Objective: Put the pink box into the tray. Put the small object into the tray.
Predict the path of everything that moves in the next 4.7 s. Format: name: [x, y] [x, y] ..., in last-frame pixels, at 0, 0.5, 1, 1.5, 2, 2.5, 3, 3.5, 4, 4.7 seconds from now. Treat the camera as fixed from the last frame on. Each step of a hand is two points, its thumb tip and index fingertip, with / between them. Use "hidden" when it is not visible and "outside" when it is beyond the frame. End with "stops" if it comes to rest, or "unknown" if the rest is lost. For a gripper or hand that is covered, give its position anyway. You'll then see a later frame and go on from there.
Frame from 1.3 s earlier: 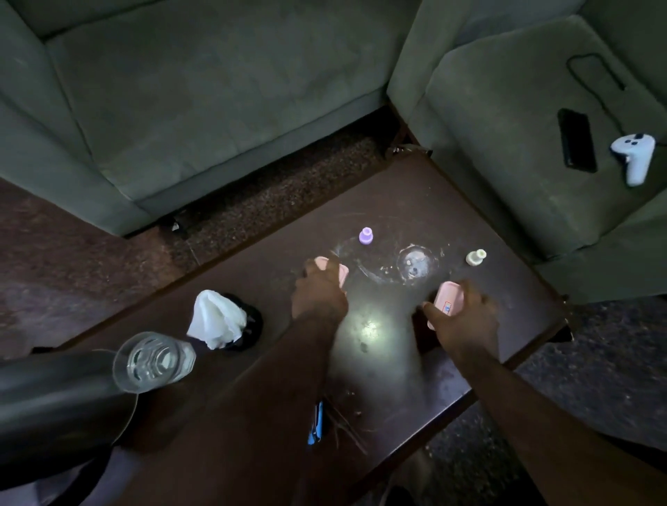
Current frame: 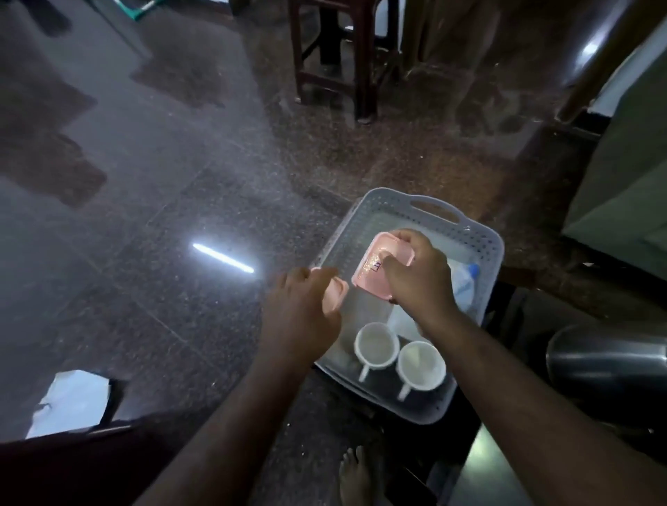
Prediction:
pink lidded box: [381, 265] [360, 276] [354, 280] stops
pink lidded box: [331, 293] [347, 310] [346, 314] [345, 319] stops
left hand: [337, 316]/[334, 271] [339, 317]/[335, 292] [331, 319]/[338, 308] outside outside outside outside outside outside outside
right hand: [387, 257]/[388, 235] [378, 262]/[373, 258] [387, 276]/[394, 254] outside unknown

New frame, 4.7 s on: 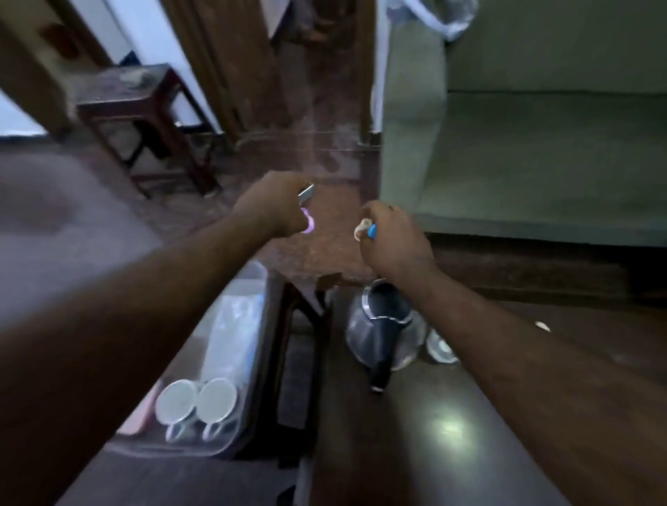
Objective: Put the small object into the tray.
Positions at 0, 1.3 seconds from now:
blue nail clipper: [372, 231] [205, 281]
silver nail clipper: [306, 194] [170, 260]
left hand: [307, 224]/[298, 211] [176, 271]/[166, 262]
right hand: [364, 231]/[364, 218] [188, 285]/[195, 273]

